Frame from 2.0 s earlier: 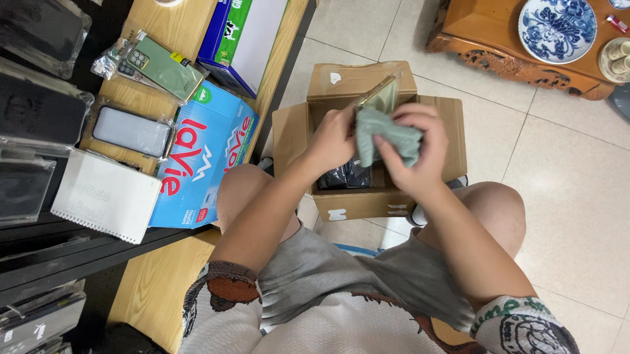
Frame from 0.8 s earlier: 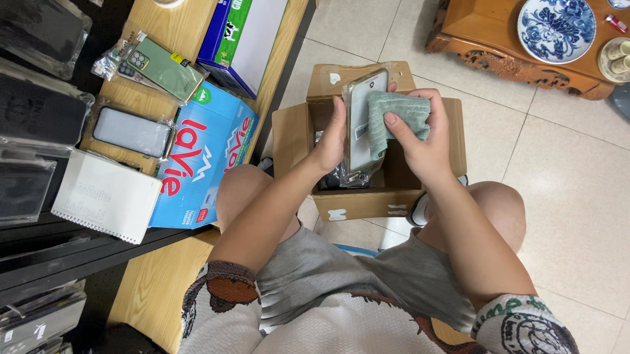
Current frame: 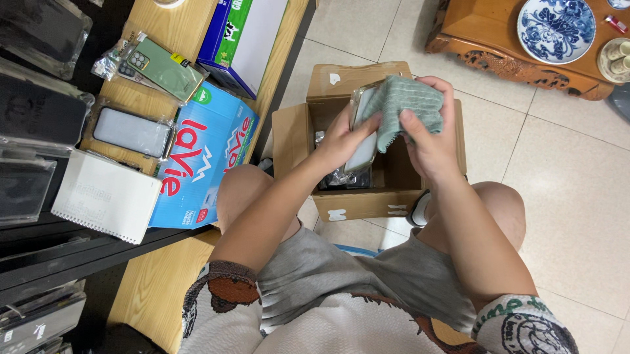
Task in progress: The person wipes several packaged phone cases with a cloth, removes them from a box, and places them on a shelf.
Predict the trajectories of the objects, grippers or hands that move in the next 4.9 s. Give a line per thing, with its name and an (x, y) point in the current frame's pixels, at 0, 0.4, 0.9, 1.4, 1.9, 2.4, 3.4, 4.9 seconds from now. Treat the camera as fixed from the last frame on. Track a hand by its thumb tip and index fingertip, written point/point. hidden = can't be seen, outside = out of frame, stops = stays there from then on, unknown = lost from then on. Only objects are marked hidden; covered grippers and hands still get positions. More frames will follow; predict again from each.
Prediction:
green striped cloth: (408, 106) (407, 116) (438, 92) (416, 106) (399, 112) (370, 151) (397, 129) (354, 166)
bagged green phone case with barcode: (366, 123) (367, 128) (365, 130) (364, 134) (359, 134) (322, 102) (345, 125) (348, 127)
left hand: (383, 118)/(382, 97) (365, 102)/(385, 76) (372, 99)/(401, 84) (356, 101)/(396, 80) (356, 90)/(386, 88) (306, 32)/(327, 44) (334, 89)/(354, 63) (332, 78)/(361, 75)
right hand: (404, 109)/(425, 85) (398, 120)/(422, 97) (425, 89)/(452, 74) (405, 102)/(424, 89) (392, 115)/(390, 116) (374, 161)/(359, 153) (386, 133)/(391, 121) (345, 176)/(342, 167)

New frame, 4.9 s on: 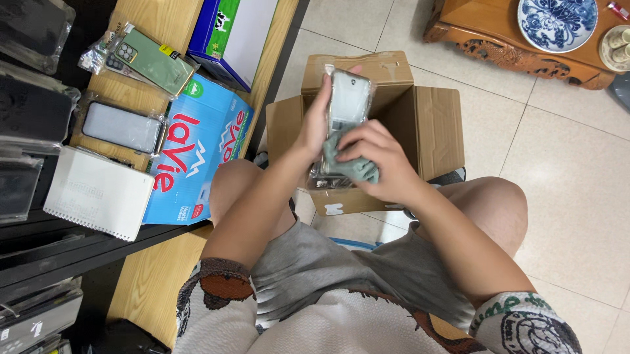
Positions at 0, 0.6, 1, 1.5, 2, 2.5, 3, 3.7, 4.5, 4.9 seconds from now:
green striped cloth: (349, 160) (401, 112) (365, 152) (389, 120) (415, 108) (423, 138) (373, 148) (421, 92) (417, 100) (401, 122)
bagged green phone case with barcode: (345, 120) (358, 143) (322, 100) (346, 89) (356, 83) (366, 150) (338, 161) (360, 142) (367, 140) (366, 121)
left hand: (327, 69)/(357, 65) (354, 97)/(390, 118) (309, 66)/(334, 56) (319, 109)/(323, 69) (328, 85)/(323, 100) (340, 165)/(344, 162) (346, 158)/(351, 143) (354, 143)/(377, 100) (371, 131)/(377, 107) (366, 111)/(362, 71)
right hand: (341, 170)/(338, 161) (384, 111)/(395, 100) (353, 164)/(351, 146) (391, 116)/(391, 101) (417, 99)/(418, 87) (407, 136)/(408, 117) (360, 153)/(359, 135) (416, 81)/(432, 74) (396, 104)/(406, 93) (391, 121)/(399, 102)

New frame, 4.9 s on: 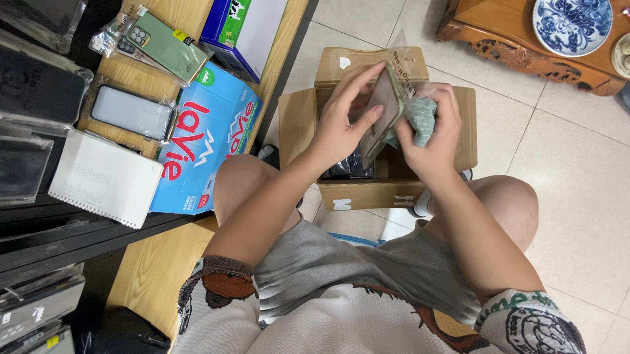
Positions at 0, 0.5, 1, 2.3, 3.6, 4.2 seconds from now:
green striped cloth: (417, 118) (392, 130) (455, 85) (438, 85) (432, 98) (422, 100)
bagged green phone case with barcode: (382, 116) (380, 133) (406, 106) (172, 181) (131, 109) (126, 112)
left hand: (382, 106)/(381, 65) (395, 130)/(397, 94) (391, 129)/(417, 83) (161, 171)/(180, 148) (135, 114)/(101, 119) (206, 89)/(189, 63)
right hand: (407, 117)/(417, 98) (373, 130)/(384, 118) (449, 73)/(472, 66) (433, 76)/(453, 67) (425, 89)/(443, 81) (416, 91)/(429, 80)

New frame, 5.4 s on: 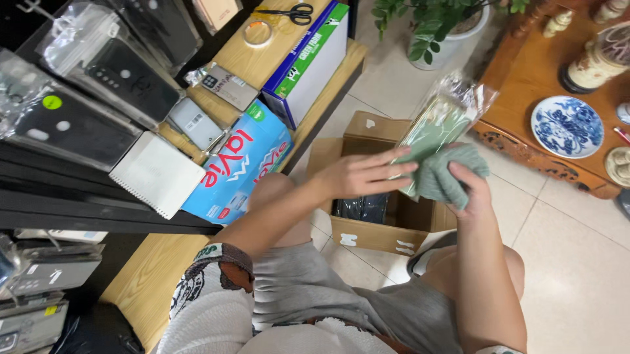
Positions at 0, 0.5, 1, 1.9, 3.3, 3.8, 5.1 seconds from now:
green striped cloth: (448, 173) (407, 206) (402, 179) (395, 174) (412, 201) (409, 203) (486, 242)
bagged green phone case with yellow sticker: (435, 133) (388, 186) (385, 194) (376, 201) (392, 184) (376, 193) (293, 163)
left hand: (394, 176)/(411, 183) (408, 165)/(400, 137) (387, 181)/(397, 144) (383, 189)/(391, 175) (382, 187)/(396, 178) (369, 194)/(369, 189) (271, 158)/(259, 154)
right hand: (453, 161)/(449, 147) (394, 210)/(393, 197) (388, 182)/(404, 163) (387, 169)/(401, 161) (410, 198)/(422, 189) (416, 202)/(415, 195) (484, 232)/(474, 228)

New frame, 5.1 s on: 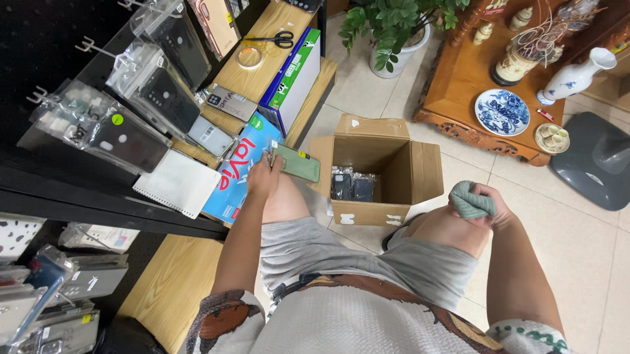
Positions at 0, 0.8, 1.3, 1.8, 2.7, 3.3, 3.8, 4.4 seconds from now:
green striped cloth: (471, 202) (482, 210) (484, 213) (483, 213) (456, 206) (393, 139) (389, 143) (382, 144)
bagged green phone case with yellow sticker: (296, 163) (293, 162) (291, 162) (291, 162) (305, 160) (378, 164) (378, 170) (372, 167)
left hand: (282, 157)/(267, 157) (279, 155)/(265, 155) (275, 156)/(262, 156) (274, 156)/(261, 156) (299, 156)/(289, 155) (382, 146)/(374, 149) (376, 157)/(373, 155) (371, 154)/(368, 158)
right hand: (467, 194)/(459, 192) (486, 205)/(475, 203) (488, 209)/(476, 204) (488, 210)/(473, 204) (462, 205)/(450, 191) (392, 140)/(395, 131) (384, 142)/(392, 130) (378, 148)/(378, 134)

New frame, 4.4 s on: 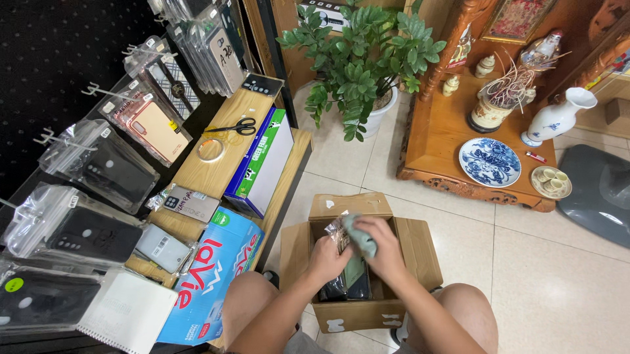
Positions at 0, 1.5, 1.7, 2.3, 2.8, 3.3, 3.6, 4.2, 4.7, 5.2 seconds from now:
green striped cloth: (359, 236) (349, 256) (375, 226) (376, 222) (361, 235) (349, 252) (393, 216) (390, 217) (382, 220) (356, 238)
bagged green phone case with yellow sticker: (352, 264) (348, 273) (351, 256) (351, 252) (347, 267) (349, 272) (358, 257) (354, 256) (355, 249) (350, 268)
left hand: (349, 248)/(346, 252) (350, 251)/(344, 253) (351, 252)/(358, 238) (351, 250)/(358, 231) (350, 250)/(350, 251) (350, 252)/(350, 250) (353, 250)/(357, 228) (349, 250)/(350, 233) (353, 247)/(366, 230) (347, 248)/(343, 257)
right hand: (356, 240)/(352, 226) (344, 260)/(339, 246) (371, 230)/(372, 216) (372, 225)/(371, 210) (359, 238)/(354, 224) (345, 257)/(339, 244) (390, 217)/(390, 203) (387, 220)/(387, 205) (381, 225)/(378, 211) (356, 245)/(349, 233)

